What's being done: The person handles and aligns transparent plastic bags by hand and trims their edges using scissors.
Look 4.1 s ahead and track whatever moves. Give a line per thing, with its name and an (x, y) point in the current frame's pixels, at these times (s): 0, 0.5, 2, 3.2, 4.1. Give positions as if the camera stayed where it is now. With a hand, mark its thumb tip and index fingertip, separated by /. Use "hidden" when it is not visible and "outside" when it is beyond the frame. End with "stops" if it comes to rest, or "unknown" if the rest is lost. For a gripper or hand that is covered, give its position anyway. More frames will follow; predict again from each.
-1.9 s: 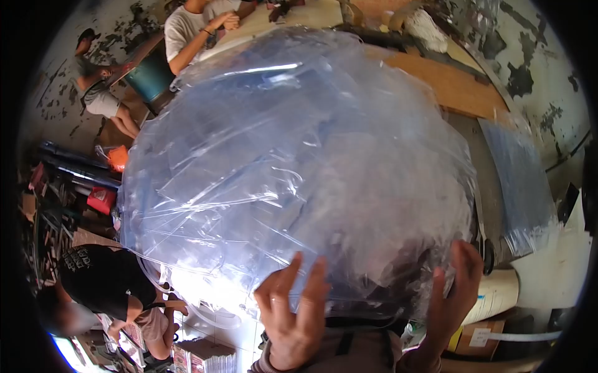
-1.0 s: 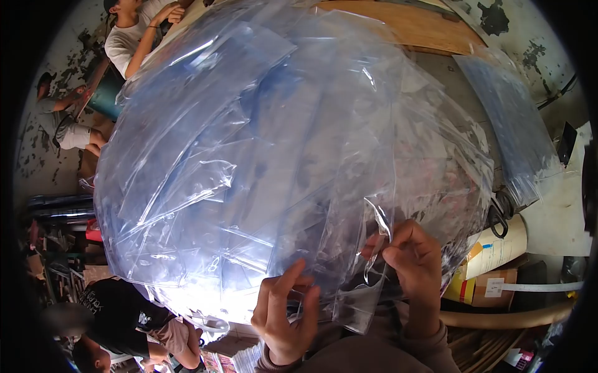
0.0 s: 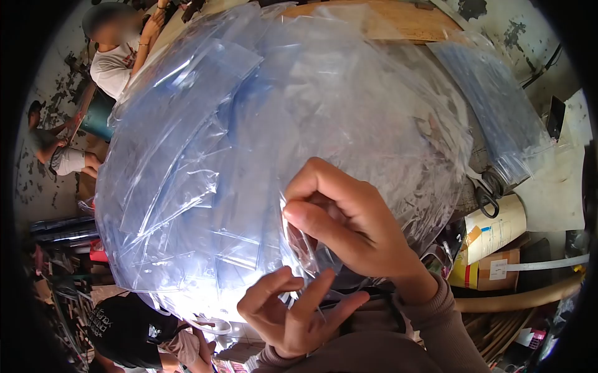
clear plastic bag with handles: (374, 149) (364, 149) (372, 203) (520, 244) (495, 105)
left hand: (362, 287)/(324, 271) (345, 263)/(304, 245) (231, 298)/(212, 276) (266, 313)/(262, 303) (170, 74)/(153, 66)
right hand: (295, 225)/(299, 221) (342, 264)/(330, 251) (448, 179)/(454, 163) (577, 249)/(575, 226) (547, 166)/(544, 173)

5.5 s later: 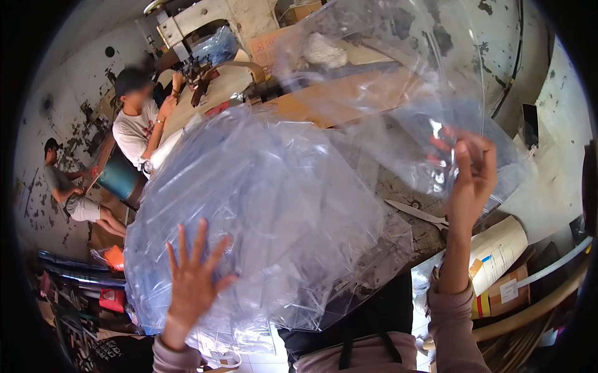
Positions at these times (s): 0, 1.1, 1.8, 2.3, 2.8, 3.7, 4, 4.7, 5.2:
clear plastic bag with handles: (388, 93) (290, 227) (333, 219) (322, 223) (308, 233) (305, 230) (313, 220) (325, 223) (347, 232)
left hand: (239, 280)/(226, 240) (294, 306)/(221, 301) (300, 303)/(306, 288) (310, 307)/(296, 289) (263, 328)/(251, 319) (320, 315)/(302, 319) (321, 311)/(319, 311) (335, 318)/(332, 316) (346, 331)/(324, 323)
right hand: (460, 145)/(457, 137) (382, 230)/(381, 211) (397, 208)/(392, 221) (395, 207)/(392, 222) (397, 207)/(396, 215) (367, 246)/(383, 223) (321, 292)/(315, 285) (315, 284)/(311, 274) (341, 282)/(330, 281)

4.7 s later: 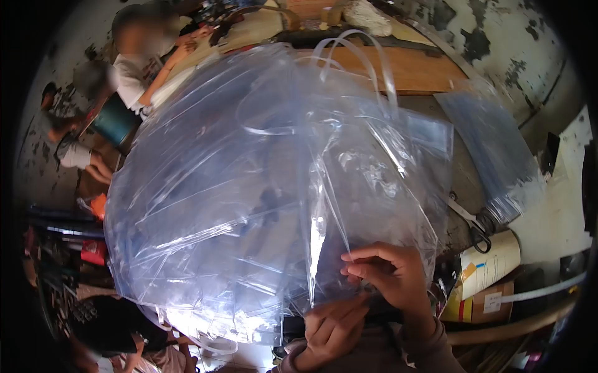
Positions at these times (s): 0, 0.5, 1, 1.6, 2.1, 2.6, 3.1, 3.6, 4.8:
clear plastic bag with handles: (369, 196) (397, 211) (391, 209) (364, 210) (352, 201) (363, 196) (346, 188) (324, 198) (380, 207)
left hand: (359, 308)/(360, 307) (371, 324)/(352, 314) (370, 320)/(303, 298) (306, 333)/(238, 313) (291, 322)/(234, 305) (293, 325)/(241, 310) (293, 316)/(242, 305) (286, 314)/(241, 308) (331, 323)/(343, 302)
right hand: (351, 269)/(346, 256) (388, 271)/(373, 268) (366, 304)/(354, 296) (422, 288)/(431, 267) (423, 282)/(422, 266) (441, 282)/(432, 274) (436, 278)/(430, 270) (433, 279)/(428, 271) (371, 293)/(365, 279)

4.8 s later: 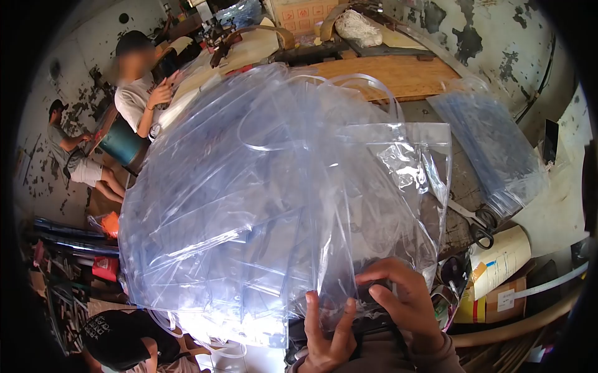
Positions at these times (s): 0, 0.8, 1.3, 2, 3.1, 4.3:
clear plastic bag with handles: (374, 210) (377, 208) (377, 214) (382, 289) (360, 215) (362, 199)
left hand: (334, 323)/(344, 301) (338, 320)/(352, 301) (352, 343)/(297, 314) (310, 343)/(309, 328) (343, 337)/(341, 326) (300, 294)/(307, 277)
right hand: (370, 291)/(362, 278) (359, 289)/(358, 278) (358, 299)/(354, 289) (405, 364)/(403, 354) (440, 210)/(435, 192) unknown

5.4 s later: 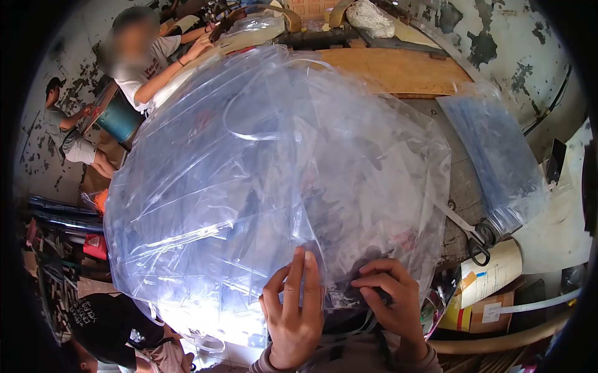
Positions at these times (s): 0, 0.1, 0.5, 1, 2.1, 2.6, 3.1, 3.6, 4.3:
clear plastic bag with handles: (366, 205) (366, 206) (370, 204) (366, 200) (371, 197) (370, 198) (364, 196) (367, 198) (370, 192)
black-handled scissors: (469, 230) (469, 230) (469, 230) (469, 230) (469, 230) (469, 230) (471, 232) (472, 257) (369, 338)
left hand: (312, 292)/(309, 259) (312, 291)/(306, 259) (326, 286)/(309, 260) (331, 288)/(315, 263) (342, 303)/(336, 278) (348, 310)/(346, 286) (354, 308)/(348, 286) (343, 314)/(348, 293) (352, 309)/(360, 298)
right hand: (364, 289)/(359, 283) (364, 288)/(360, 282) (361, 289)/(357, 282) (353, 294)/(352, 285) (352, 298)/(357, 291) (370, 292)/(371, 287) (481, 251)/(484, 228) (472, 280)/(480, 250) outside/(357, 348)

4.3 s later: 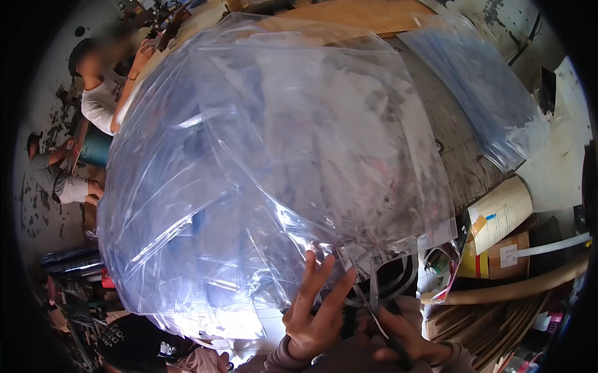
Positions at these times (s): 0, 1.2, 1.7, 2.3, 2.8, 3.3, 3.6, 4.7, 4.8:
clear plastic bag with handles: (332, 149) (331, 149) (332, 151) (333, 153) (331, 151) (329, 135) stops
black-handled scissors: (372, 312) (364, 317) (368, 312) (370, 313) (361, 306) (367, 292) stops
right hand: (374, 360)/(360, 324) (356, 361)/(347, 313) (367, 358)/(355, 310) (372, 359)/(355, 313) (353, 354)/(353, 290) (356, 337)/(355, 284) (364, 333)/(359, 283) (379, 342)/(365, 293) (369, 347)/(360, 295)

